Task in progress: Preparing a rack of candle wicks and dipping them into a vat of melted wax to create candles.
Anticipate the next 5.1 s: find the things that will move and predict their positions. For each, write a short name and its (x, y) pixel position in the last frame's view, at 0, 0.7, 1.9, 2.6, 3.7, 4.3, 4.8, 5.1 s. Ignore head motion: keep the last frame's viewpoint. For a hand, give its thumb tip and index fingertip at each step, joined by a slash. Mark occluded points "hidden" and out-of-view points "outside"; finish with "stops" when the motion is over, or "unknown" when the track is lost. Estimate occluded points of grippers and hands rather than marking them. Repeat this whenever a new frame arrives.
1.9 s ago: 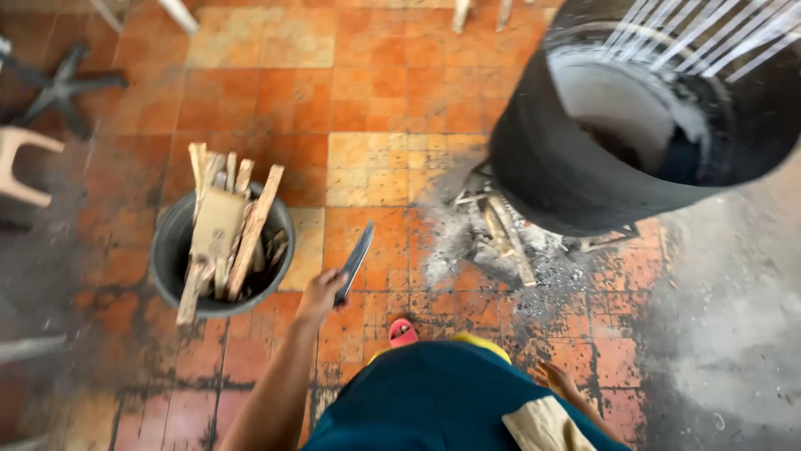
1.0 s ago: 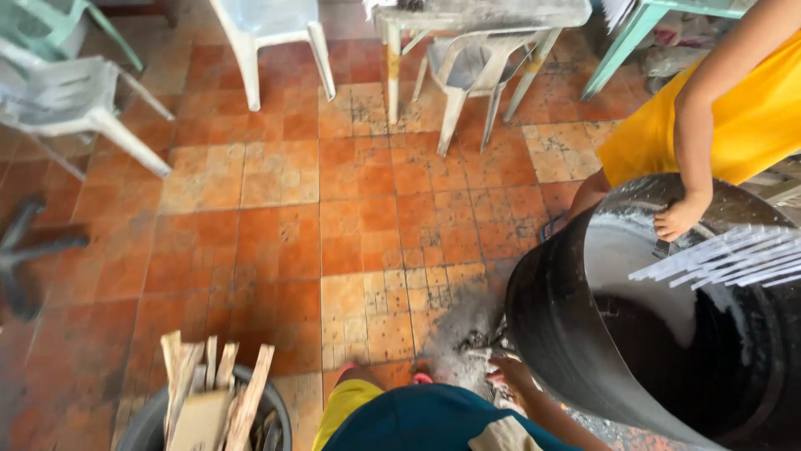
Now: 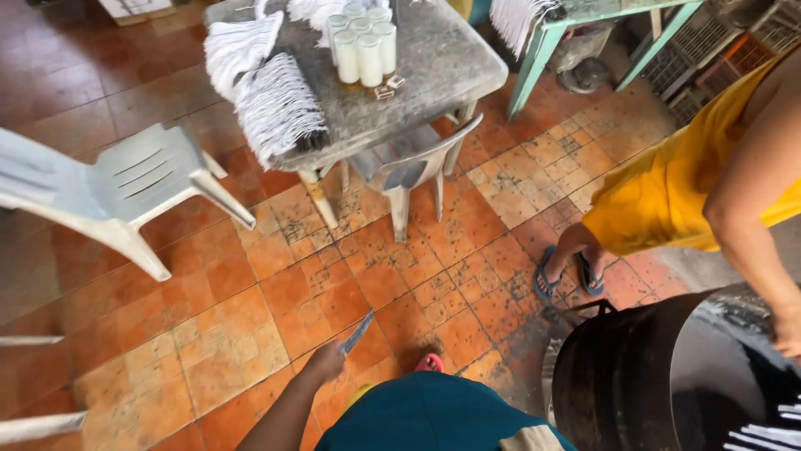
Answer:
knife with black handle: (354, 336) (414, 107) outside outside outside outside outside outside
left hand: (343, 352)/(345, 341) (406, 118)/(411, 127) outside outside outside outside outside outside

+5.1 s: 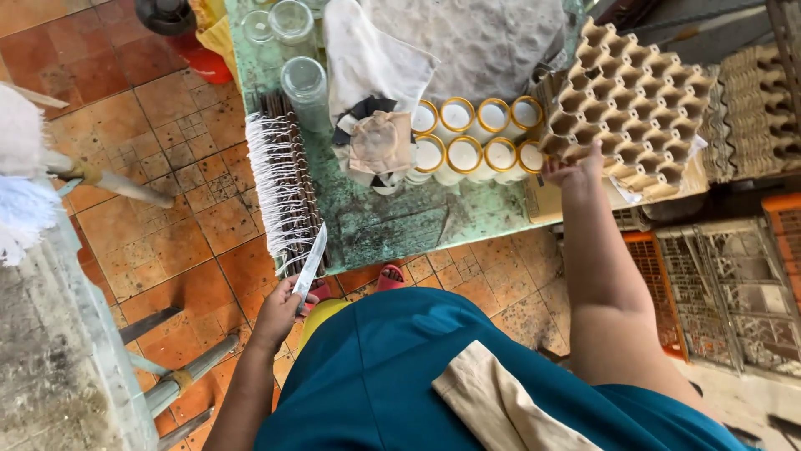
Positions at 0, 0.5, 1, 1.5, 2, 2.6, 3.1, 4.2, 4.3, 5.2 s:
knife with black handle: (309, 266) (326, 261) (331, 263) (333, 265) (318, 264) (291, 259) (285, 272) (297, 267) (297, 269) (273, 284)
brown cardboard egg tray: (628, 110) (641, 114) (625, 106) (446, 108) (485, 127) stops
creased white paper sheet: (630, 193) (630, 193) (630, 193) (630, 193) (630, 193) (627, 131) (633, 124) (626, 124) (625, 123) (469, 102)
left hand: (299, 295)/(305, 276) (310, 293)/(317, 274) (316, 291)/(324, 274) (318, 291)/(325, 275) (310, 295)/(312, 277) (303, 288)/(298, 276) (298, 298)/(298, 285) (305, 295)/(301, 283) (305, 295)/(300, 283) (293, 309)/(292, 296)
right hand: (601, 141)/(572, 152) (617, 127)/(590, 155) (586, 142)/(586, 160) (425, 173)/(429, 175) (462, 176)/(461, 184) (591, 163)/(605, 152) (585, 152)/(609, 127) (582, 152)/(586, 149) (584, 148)/(590, 147) (443, 140)/(448, 110)

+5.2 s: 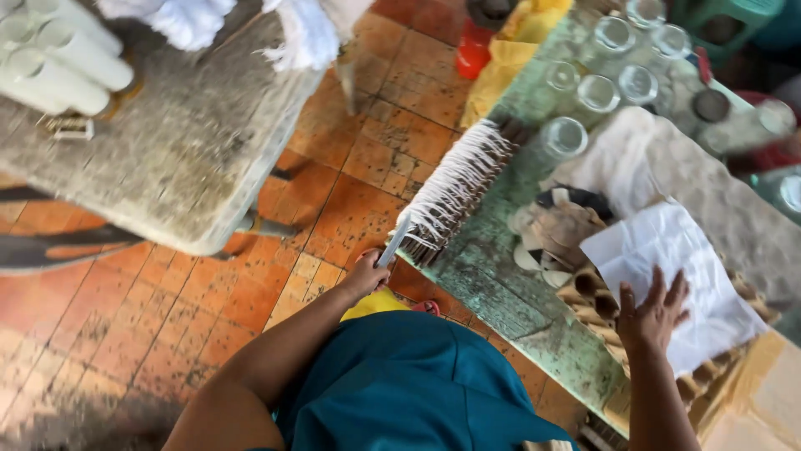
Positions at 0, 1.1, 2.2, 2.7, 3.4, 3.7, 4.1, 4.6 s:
knife with black handle: (393, 243) hidden hidden outside (612, 176) (388, 163) (382, 180) (407, 120)
creased white paper sheet: (672, 282) hidden (633, 252) (652, 273) (622, 252) stops
beige towel: (347, 15) (347, 15) outside outside (677, 292) stops
stick with a thick bundle of white wicks: (300, 31) outside (233, 17) stops
left hand: (387, 274)/(394, 264) (296, 3)/outside outside outside (595, 204)/(587, 207) (402, 185)/(408, 184) (388, 192)/(393, 195) (403, 136)/(407, 143)

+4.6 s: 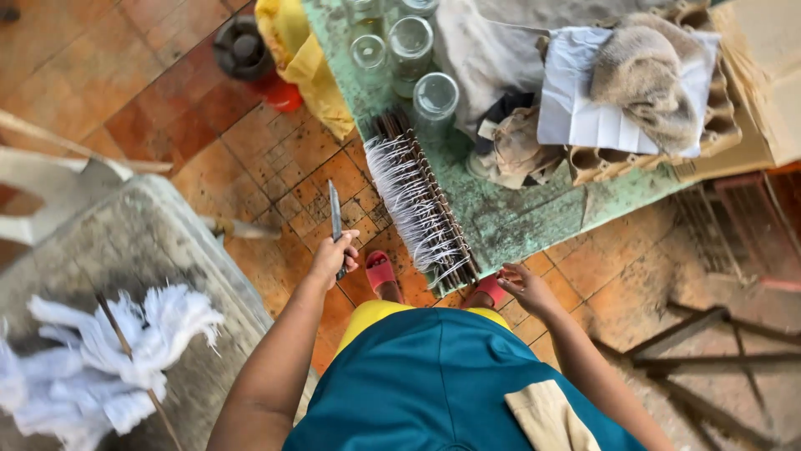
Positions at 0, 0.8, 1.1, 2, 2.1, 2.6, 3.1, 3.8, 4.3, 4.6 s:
knife with black handle: (335, 222) (365, 89) (377, 85) (388, 83) (387, 82) (390, 83) (375, 81) (302, 99) (350, 98) (372, 99)
bunch of rods with hanging wicks: hidden hidden hidden (437, 191) (436, 190) (440, 192) (433, 195) (377, 217) (401, 209) (411, 208)
left hand: (349, 234)/(356, 231) (376, 116)/(382, 113) (387, 112)/(387, 102) (396, 107)/(395, 96) (395, 108)/(394, 98) (398, 110)/(400, 100) (395, 104)/(393, 103) (328, 129)/(323, 123) (359, 122)/(363, 115) (376, 122)/(376, 107)
right hand: (495, 281)/(503, 266) (486, 294)/(488, 293) (477, 285)/(481, 285) (481, 272)/(482, 275) (481, 272)/(482, 274) (483, 275)/(484, 275) (485, 279)/(485, 283) (439, 298)/(440, 304) (452, 290)/(460, 292) (458, 289)/(463, 289)

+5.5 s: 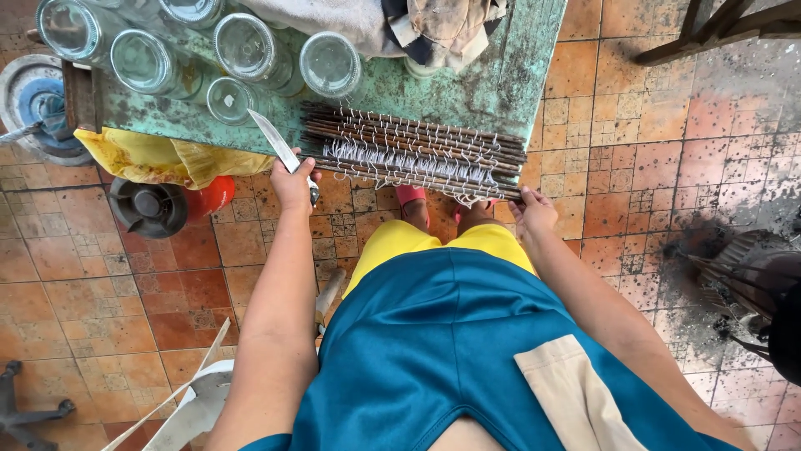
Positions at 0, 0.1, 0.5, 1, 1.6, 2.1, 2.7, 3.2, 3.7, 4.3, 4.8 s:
knife with black handle: (280, 149) (280, 150) (284, 151) (344, 206) (690, 145) outside outside outside outside outside outside
bunch of rods with hanging wicks: (416, 178) (415, 178) (419, 179) (480, 235) (722, 256) outside outside outside outside outside outside
left hand: (311, 158)/(297, 148) (312, 160)/(299, 150) (313, 159)/(301, 152) (369, 229)/(361, 218) (671, 191)/(660, 176) outside outside outside outside outside outside
right hand: (525, 187)/(527, 188) (527, 184)/(529, 188) (531, 183)/(535, 188) (602, 233)/(599, 232) (800, 324)/(789, 320) outside (737, 432)/(736, 433) outside outside outside outside

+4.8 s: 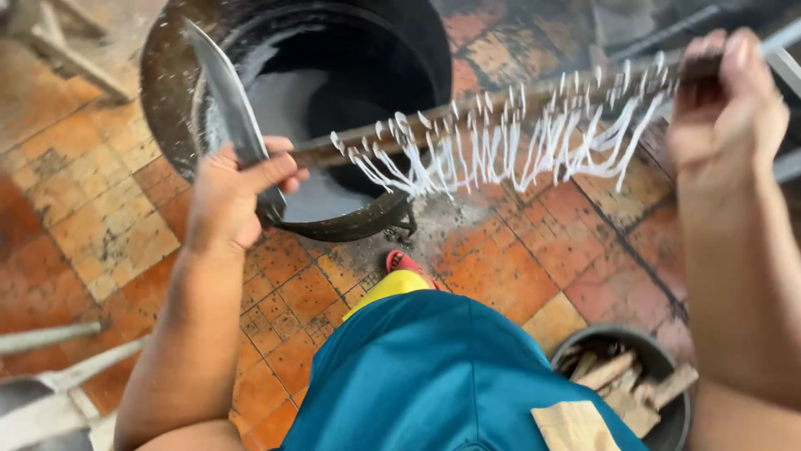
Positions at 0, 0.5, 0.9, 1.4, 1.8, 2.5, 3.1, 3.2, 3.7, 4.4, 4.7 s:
knife with black handle: (235, 115) (77, 81) (256, 150) (332, 184) (329, 187) (329, 180) (328, 170) (335, 168) (335, 183) stops
bunch of rods with hanging wicks: (494, 110) outside (328, 52) (351, 87) (358, 121) (354, 112) (340, 85) (342, 79) (353, 116) stops
left hand: (294, 163)/(286, 147) (153, 89)/(135, 81) (292, 149)/(283, 148) (354, 179)/(347, 190) (356, 191)/(353, 194) (352, 185)/(352, 186) (355, 170)/(342, 183) (356, 165)/(342, 183) (359, 186)/(356, 188) (360, 191)/(361, 190) (358, 193)/(358, 191)
right hand: (732, 45)/(729, 51) outside outside outside (365, 57)/(356, 49) (353, 39)/(353, 41) outside outside (335, 42)/(334, 40) (345, 43)/(346, 40) (347, 42)/(347, 37)

